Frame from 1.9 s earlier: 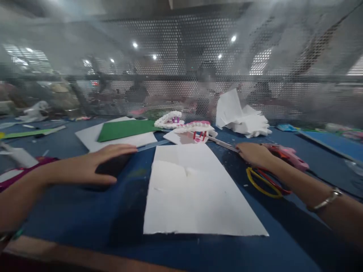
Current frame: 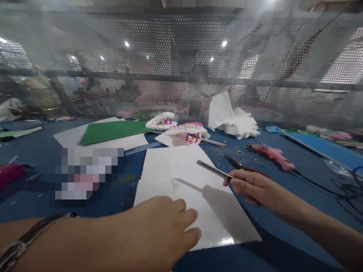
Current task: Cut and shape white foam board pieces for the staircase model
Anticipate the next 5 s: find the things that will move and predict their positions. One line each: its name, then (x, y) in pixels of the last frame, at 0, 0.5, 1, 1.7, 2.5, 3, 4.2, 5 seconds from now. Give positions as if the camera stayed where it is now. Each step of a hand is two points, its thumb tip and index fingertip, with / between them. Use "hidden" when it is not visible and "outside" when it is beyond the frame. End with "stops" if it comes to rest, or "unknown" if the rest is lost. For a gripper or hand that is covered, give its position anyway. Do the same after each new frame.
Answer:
metal utility knife: (220, 173) (237, 170) (247, 173) (249, 186) (248, 194) (250, 204) (269, 262) outside
large white foam board: (190, 190) (183, 193) (182, 187) (180, 179) stops
left hand: outside/(201, 242) (189, 264)/(206, 200) (191, 263)/(203, 200) (185, 264)/(206, 199) (192, 261)/(205, 200) (198, 257)/(205, 199) (192, 258)/(205, 199) (189, 245)/(206, 194)
right hand: (226, 179)/(226, 188) (243, 175)/(236, 172) (240, 170)/(243, 176) (218, 175)/(218, 177) (219, 180)/(217, 182) (221, 185)/(219, 188) (244, 238)/(248, 249) (270, 236)/(259, 234)

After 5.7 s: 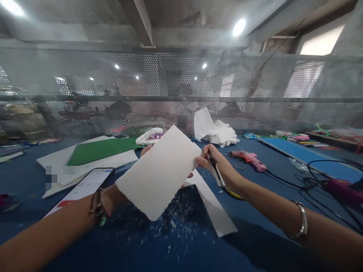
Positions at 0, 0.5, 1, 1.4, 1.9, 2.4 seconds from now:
metal utility knife: (216, 168) (222, 164) (202, 180) (199, 183) (223, 158) (253, 140)
large white foam board: (207, 195) (207, 195) (170, 172) (169, 171) (182, 158) (199, 129)
medium white foam rectangle: (160, 172) (163, 182) (193, 227) (193, 228) (197, 232) (194, 239)
left hand: (174, 163)/(184, 162) (149, 181)/(158, 183) (153, 210)/(174, 211) (158, 247)/(173, 218) (157, 262)/(163, 224) (160, 260)/(165, 225)
right hand: (197, 157)/(206, 157) (199, 153)/(206, 158) (194, 180)/(201, 171) (193, 182)/(198, 171) (203, 159)/(214, 155) (226, 134)/(237, 135)

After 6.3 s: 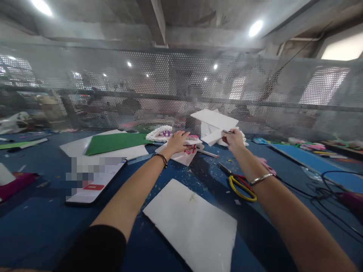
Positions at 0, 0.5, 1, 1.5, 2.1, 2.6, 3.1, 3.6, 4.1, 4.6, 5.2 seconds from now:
metal utility knife: hidden (233, 154) (243, 164) (241, 168) (240, 167) (240, 166) (241, 168) (241, 183) (269, 226) (271, 193) (267, 183)
large white foam board: hidden (220, 133) (225, 125) (230, 120) (230, 120) (230, 121) (231, 123) (223, 121) (209, 162) (223, 163) (213, 161)
pink and white staircase model: (187, 146) (188, 153) (183, 149) (181, 144) (181, 145) (183, 145) (191, 153) (185, 155) stops
left hand: (188, 143)/(188, 137) (193, 150)/(193, 139) (194, 145)/(193, 134) (191, 142)/(196, 134) (191, 144)/(196, 135) (194, 147)/(197, 135) (190, 145)/(195, 137) (198, 176)/(197, 157) (176, 215)/(180, 194) (208, 205)/(209, 188) (194, 190)/(192, 183)

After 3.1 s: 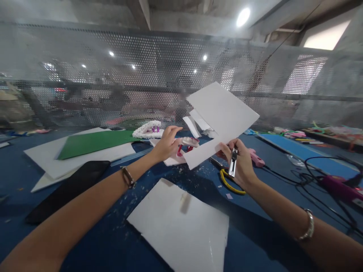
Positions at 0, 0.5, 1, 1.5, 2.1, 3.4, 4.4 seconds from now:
metal utility knife: (233, 162) (233, 178) (266, 229) (264, 188) (260, 176) (221, 181) (218, 186)
large white foam board: (222, 113) (214, 112) (199, 158) (214, 158) (204, 155) stops
left hand: (180, 140)/(184, 131) (187, 174)/(186, 153) (165, 218)/(169, 195) (200, 203)/(200, 185) (185, 188)/(183, 180) (186, 197)/(184, 186) (186, 198)/(182, 189)
right hand: (219, 143)/(232, 150) (211, 153)/(224, 159) (225, 212)/(230, 217) (216, 172)/(214, 180) (229, 165)/(228, 165) (195, 173)/(194, 178) (194, 175)/(195, 179)

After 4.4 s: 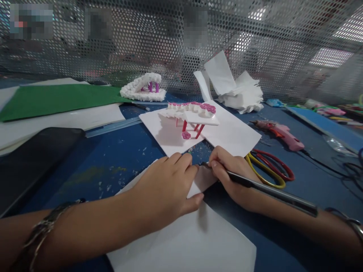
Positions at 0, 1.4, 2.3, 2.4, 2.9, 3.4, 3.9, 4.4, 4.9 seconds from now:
metal utility knife: (258, 187) (260, 219) (263, 232) (263, 231) (276, 241) (259, 187) (272, 200) (266, 188) (266, 185)
large white foam board: (231, 134) (238, 140) (238, 141) (238, 141) (237, 141) (244, 128) (250, 136) (281, 125) (271, 137)
small white foam rectangle: hidden hidden hidden hidden hidden hidden (204, 183) (169, 185) (169, 185)
left hand: (200, 194)/(192, 177) (199, 194)/(195, 178) (198, 193)/(193, 183) (198, 193)/(193, 184) (197, 193)/(193, 180) (196, 194)/(202, 171) (208, 203)/(201, 191) (166, 159)/(164, 146) (159, 134)/(160, 114)
right hand: (213, 162)/(215, 170) (224, 182)/(222, 191) (230, 194)/(230, 205) (229, 194)/(230, 207) (239, 199)/(237, 212) (240, 178)/(230, 171) (240, 188)/(258, 185) (263, 169)/(247, 181) (259, 167)/(253, 181)

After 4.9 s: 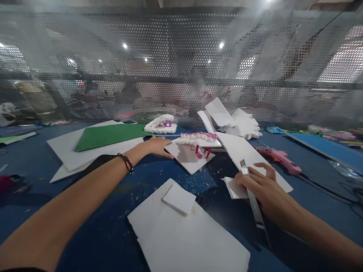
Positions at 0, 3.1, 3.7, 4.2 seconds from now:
metal utility knife: (253, 198) (242, 190) stops
large white foam board: (250, 160) (243, 164) stops
pink and white staircase model: (194, 147) (196, 126) stops
left hand: (171, 159)/(172, 143) (187, 135)/(189, 130) (184, 134)/(184, 130) (182, 135)/(182, 131)
right hand: (246, 184)/(243, 195) (249, 193)/(237, 210) stops

